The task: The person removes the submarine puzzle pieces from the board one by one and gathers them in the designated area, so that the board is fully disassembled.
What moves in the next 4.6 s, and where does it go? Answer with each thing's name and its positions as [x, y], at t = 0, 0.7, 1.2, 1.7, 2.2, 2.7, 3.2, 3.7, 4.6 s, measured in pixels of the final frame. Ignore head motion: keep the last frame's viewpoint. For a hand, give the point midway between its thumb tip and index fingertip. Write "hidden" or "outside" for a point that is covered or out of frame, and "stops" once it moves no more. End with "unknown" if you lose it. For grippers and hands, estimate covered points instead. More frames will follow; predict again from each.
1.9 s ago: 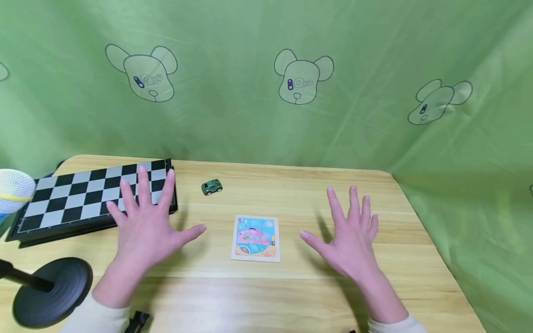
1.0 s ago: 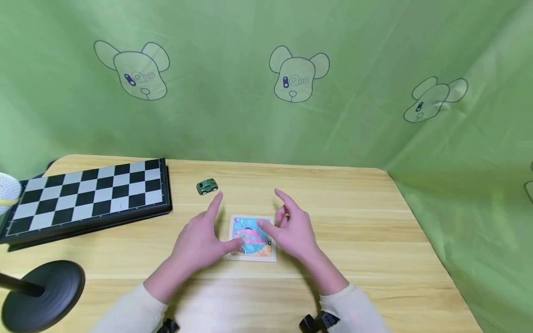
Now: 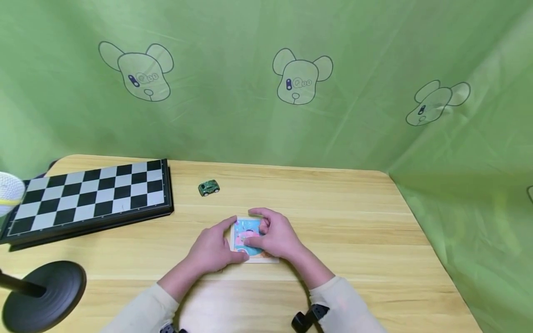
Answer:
blue corner puzzle piece with purple marking: [242, 225] [242, 225] [240, 226] [240, 226] [241, 225] [240, 225] [240, 226] [238, 237] [236, 237]
right hand: [259, 225] [254, 230] [253, 230] [256, 230] [257, 228] [258, 231] [255, 230] [257, 230] [253, 238]

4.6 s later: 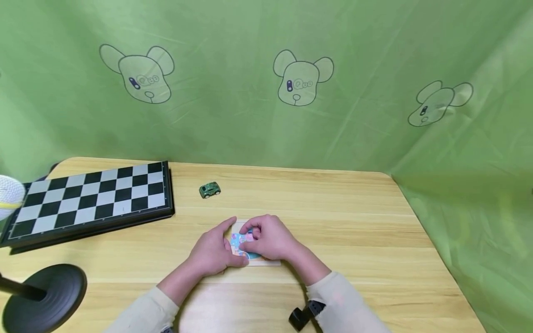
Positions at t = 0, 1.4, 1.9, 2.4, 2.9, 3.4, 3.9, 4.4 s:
blue corner puzzle piece with purple marking: [237, 240] [238, 234] [241, 232] [255, 230] [280, 229] [290, 226] stops
right hand: [254, 240] [256, 235] [259, 233] [275, 232] [297, 230] [307, 227] stops

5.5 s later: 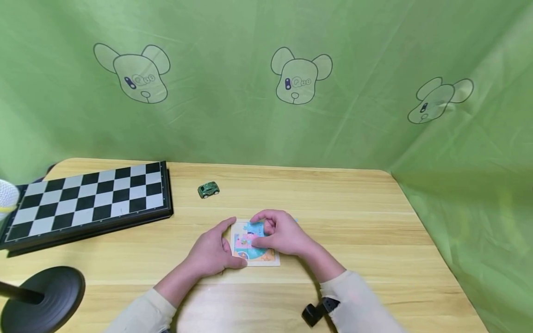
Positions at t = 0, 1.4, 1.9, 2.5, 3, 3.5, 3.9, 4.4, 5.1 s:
blue edge puzzle piece: [254, 228] [253, 229] [254, 229] [256, 229] [257, 230] [269, 230] [286, 226] [302, 224] [311, 224]
right hand: [265, 232] [261, 234] [268, 230] [269, 231] [271, 232] [286, 231] [301, 227] [318, 226] [326, 226]

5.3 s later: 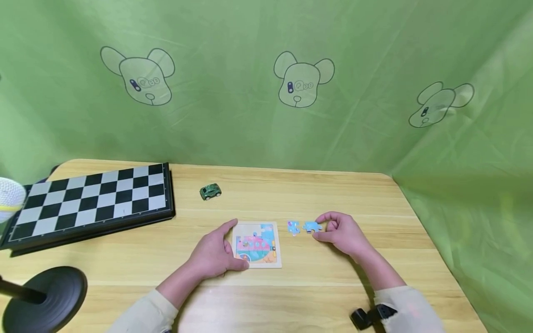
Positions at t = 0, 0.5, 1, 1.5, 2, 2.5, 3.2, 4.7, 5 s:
blue corner puzzle piece with pale pink patch: [267, 229] [267, 229] [267, 229] [267, 229] [267, 229] [268, 234] [268, 234] [277, 232] [290, 228]
right hand: [327, 228] [327, 227] [326, 226] [306, 233] [284, 238] [276, 238] [275, 238] [291, 235] [303, 231]

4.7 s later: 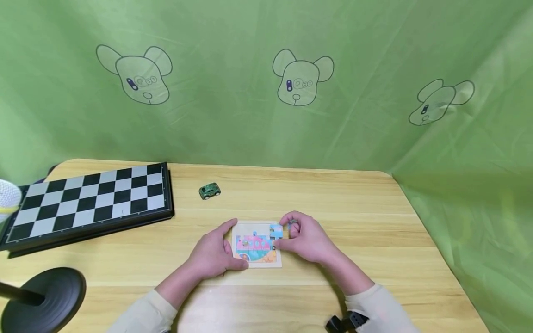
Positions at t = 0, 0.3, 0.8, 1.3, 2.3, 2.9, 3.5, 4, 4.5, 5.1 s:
blue corner puzzle piece with pale pink patch: [277, 231] [290, 227] [312, 224] [325, 224] [330, 227] stops
right hand: [290, 234] [303, 230] [325, 227] [338, 227] [343, 228] [318, 226] [282, 230] [265, 236] [260, 240] [261, 240]

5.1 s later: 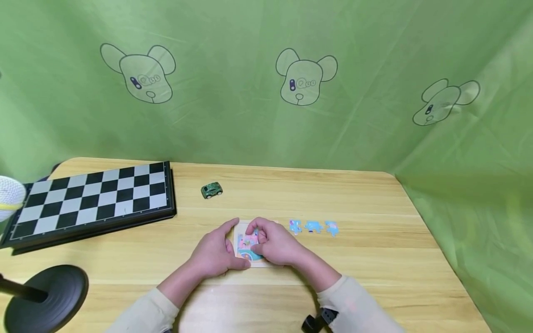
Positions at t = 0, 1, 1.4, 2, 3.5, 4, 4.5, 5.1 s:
pink submarine puzzle piece: [246, 241] [248, 241] [249, 240] [252, 240] [299, 244] [298, 243] [298, 244] hidden
right hand: [263, 240] [261, 242] [261, 242] [265, 241] [313, 245] [313, 244] [312, 245] [284, 242]

